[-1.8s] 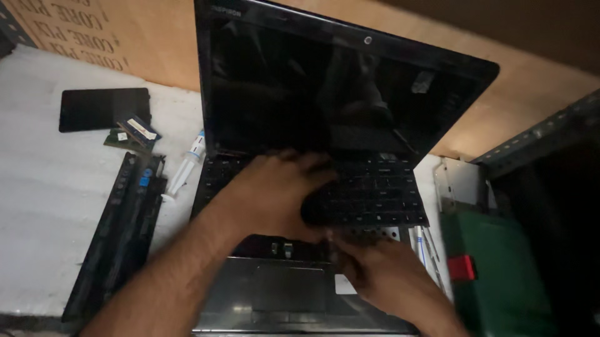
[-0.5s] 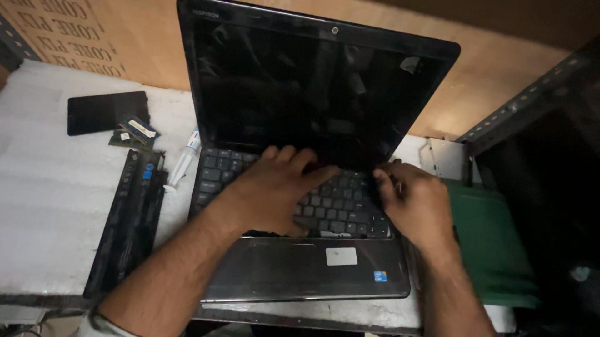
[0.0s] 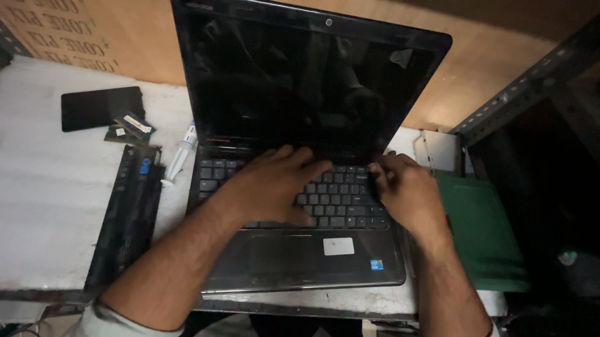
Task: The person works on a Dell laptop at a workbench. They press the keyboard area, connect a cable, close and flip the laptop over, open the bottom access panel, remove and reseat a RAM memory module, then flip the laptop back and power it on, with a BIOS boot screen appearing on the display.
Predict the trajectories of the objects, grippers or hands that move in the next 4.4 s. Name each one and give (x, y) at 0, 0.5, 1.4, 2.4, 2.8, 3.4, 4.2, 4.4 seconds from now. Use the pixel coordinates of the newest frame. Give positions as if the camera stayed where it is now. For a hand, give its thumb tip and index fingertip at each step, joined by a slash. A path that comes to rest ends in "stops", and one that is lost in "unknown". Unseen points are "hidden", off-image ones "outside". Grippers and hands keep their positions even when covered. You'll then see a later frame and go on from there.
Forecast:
black laptop keyboard: (298, 194) (281, 215) (200, 246) (190, 213) (198, 208) (217, 202) (250, 184) (253, 187)
left hand: (306, 226)/(329, 164) (223, 189)/(224, 183) (54, 232)/(82, 209) (194, 213)/(190, 203) (213, 208)/(210, 200) (189, 193)/(190, 190) (181, 162)/(187, 150) (169, 157)/(171, 151)
right hand: (375, 169)/(375, 162) (364, 193)/(361, 181) (297, 230)/(301, 218) (204, 224)/(198, 197) (217, 219)/(205, 190) (259, 195)/(258, 183) (316, 176)/(312, 163) (328, 176)/(323, 162)

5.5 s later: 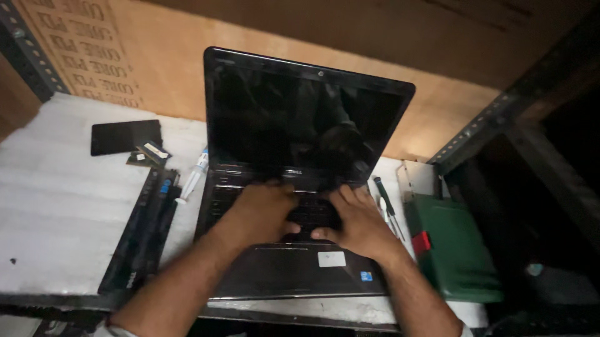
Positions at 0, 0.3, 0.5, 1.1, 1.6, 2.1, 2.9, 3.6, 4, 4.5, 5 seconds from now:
black laptop keyboard: (300, 215) (301, 217) (296, 218) (289, 225) stops
black power cable: hidden hidden hidden outside outside outside outside (462, 305) (471, 290) (485, 215) (509, 210)
left hand: (295, 233)/(292, 207) (306, 241)/(304, 202) (320, 238)/(314, 207) (355, 258)/(347, 245) (341, 248)/(334, 240) (335, 250)/(328, 242) (342, 245)/(336, 238) outside/(404, 332) (455, 300)/(456, 299) (451, 193)/(441, 188) (447, 193)/(439, 189)
right hand: (312, 236)/(323, 195) (342, 221)/(347, 204) (440, 261)/(439, 252) outside outside outside outside (422, 309)/(416, 328) (440, 269)/(418, 246) (468, 204)/(466, 194) (491, 201)/(487, 193)

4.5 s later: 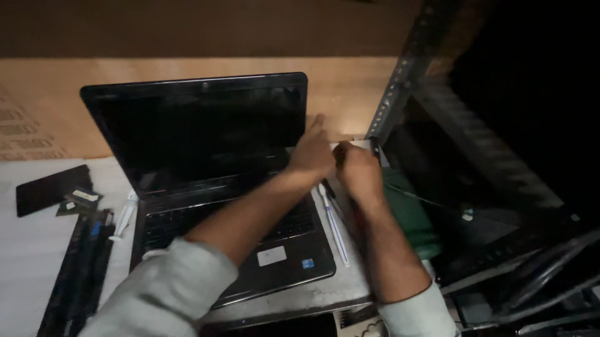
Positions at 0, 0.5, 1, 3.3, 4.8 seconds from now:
black Dell laptop: (220, 187) (219, 182) (217, 177) (241, 179) (241, 179)
black power cable: (361, 168) (382, 158) (391, 160) (292, 169) (257, 155)
left hand: (325, 155)/(319, 153) (324, 156)/(318, 154) (331, 155)/(327, 145) (257, 165)/(261, 172) (143, 165)/(140, 173)
right hand: (343, 162)/(339, 153) (362, 153)/(357, 146) (358, 153)/(354, 145) unknown

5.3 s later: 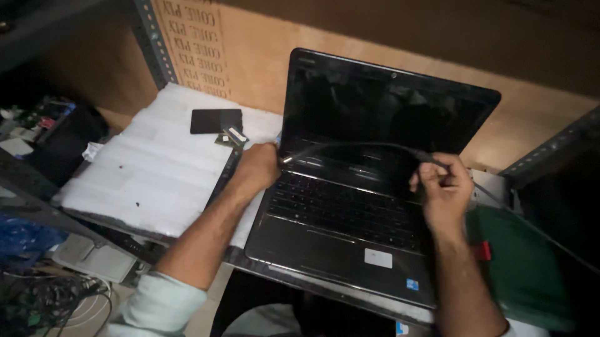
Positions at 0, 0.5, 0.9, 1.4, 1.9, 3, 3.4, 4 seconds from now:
black Dell laptop: (356, 183) (356, 183) (356, 183) (367, 179) (369, 180) (359, 184) (355, 192) (351, 197)
black power cable: (412, 153) (440, 141) (446, 147) (455, 146) (521, 150) (580, 214) (589, 234) (576, 227)
thermal paste syringe: (277, 151) (273, 140) (274, 141) stops
left hand: (275, 162)/(276, 158) (279, 159)/(277, 160) (283, 164)/(283, 164) (292, 160)/(290, 153) (299, 141)/(298, 143) (264, 132)/(286, 113) (267, 127)/(287, 140) (284, 134)/(294, 133)
right hand: (423, 164)/(426, 161) (452, 157)/(457, 153) (459, 157)/(462, 153) (469, 158)/(470, 155) (530, 167)/(525, 163) (570, 174)/(557, 152) (564, 177)/(522, 188) (557, 189)/(531, 196)

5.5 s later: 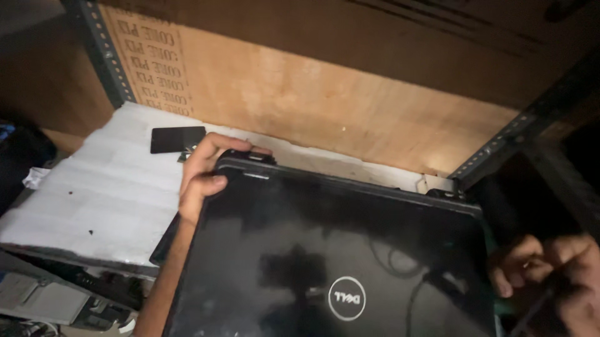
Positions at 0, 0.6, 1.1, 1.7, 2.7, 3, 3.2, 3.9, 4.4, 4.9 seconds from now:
black Dell laptop: (337, 253) (336, 248) (338, 238) (344, 226) (343, 235) (342, 235) (342, 237) (343, 239) (344, 242) (341, 245)
black power cable: (548, 295) (478, 200) (466, 177) (506, 159) (592, 168) (586, 173) (577, 183) (563, 184) (508, 200) (493, 198)
left hand: (218, 184)/(244, 147) (217, 190)/(228, 123) (226, 190)/(230, 119) (234, 192)/(238, 128) (248, 197)/(245, 137) (245, 198)/(245, 138) (245, 199)/(244, 140) (241, 201)/(244, 142) (248, 205)/(250, 148) (241, 200)/(258, 160)
right hand: (587, 294)/(553, 278) (541, 189)/(518, 188) (517, 165)/(511, 169) (557, 145)/(575, 147) outside outside outside outside (551, 200)/(548, 185) (502, 195)/(500, 186)

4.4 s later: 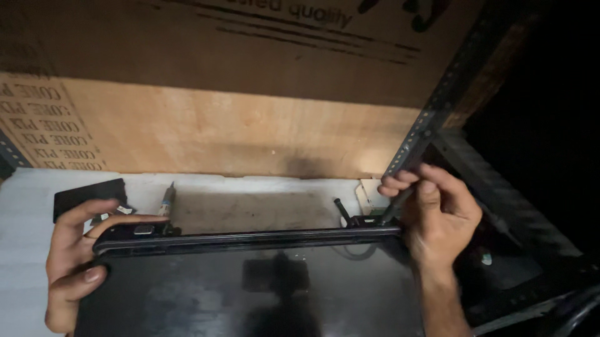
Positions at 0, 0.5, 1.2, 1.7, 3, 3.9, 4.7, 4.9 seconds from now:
black Dell laptop: (251, 279) (253, 282) (257, 269) (260, 227) (261, 254) (259, 247) (261, 234) (259, 228)
black power cable: (403, 192) (390, 193) (400, 158) (380, 208) stops
left hand: (108, 270)/(112, 198) (106, 265)/(131, 208) (121, 218)/(152, 182) (166, 174)/(187, 164) (160, 192)/(180, 208) (157, 184)/(187, 192) (176, 186)/(191, 200) (177, 176)/(191, 195)
right hand: (433, 184)/(428, 171) (393, 189)/(389, 181) (387, 209)/(379, 181) (348, 193)/(345, 174) (361, 274)/(363, 253) (365, 238)/(361, 226) (314, 265)/(319, 245) (312, 269)/(318, 249)

